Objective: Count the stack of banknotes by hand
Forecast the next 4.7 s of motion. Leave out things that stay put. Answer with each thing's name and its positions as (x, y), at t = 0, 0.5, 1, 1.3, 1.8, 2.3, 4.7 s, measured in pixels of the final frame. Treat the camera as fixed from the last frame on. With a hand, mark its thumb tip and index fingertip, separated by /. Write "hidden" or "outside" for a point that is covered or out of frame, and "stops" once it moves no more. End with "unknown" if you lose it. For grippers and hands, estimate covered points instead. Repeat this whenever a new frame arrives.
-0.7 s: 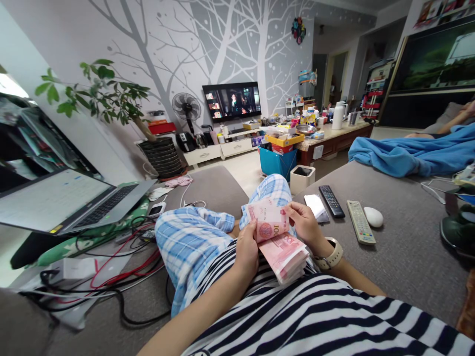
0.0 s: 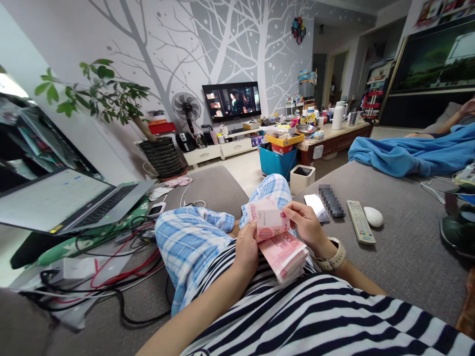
stack of pink banknotes: (277, 241) (276, 240) (277, 241) (277, 241) (277, 241) (277, 241) (257, 268)
left hand: (257, 220)/(264, 222) (258, 219)/(265, 218) (265, 221)/(267, 215) (258, 218)/(264, 218) (255, 220)/(262, 222) (258, 220)/(264, 221) (242, 213)/(249, 215)
right hand: (284, 209)/(285, 219) (286, 206)/(285, 218) (282, 207)/(289, 219) (283, 206)/(290, 220) (284, 208)/(284, 217) (286, 206)/(287, 218) (252, 261)/(239, 257)

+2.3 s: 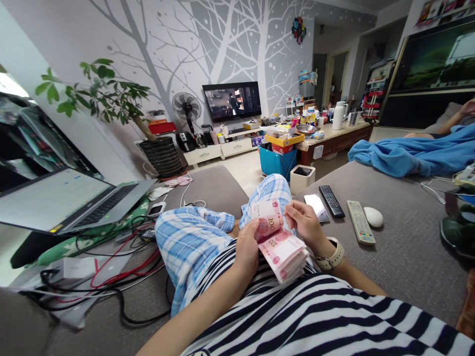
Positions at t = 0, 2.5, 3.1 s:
stack of pink banknotes: (277, 241) (257, 268) (274, 235)
left hand: (259, 220)/(264, 221) (242, 213)/(249, 215) (253, 247)/(265, 236)
right hand: (286, 206)/(287, 218) (252, 261)/(239, 257) (267, 243)/(254, 230)

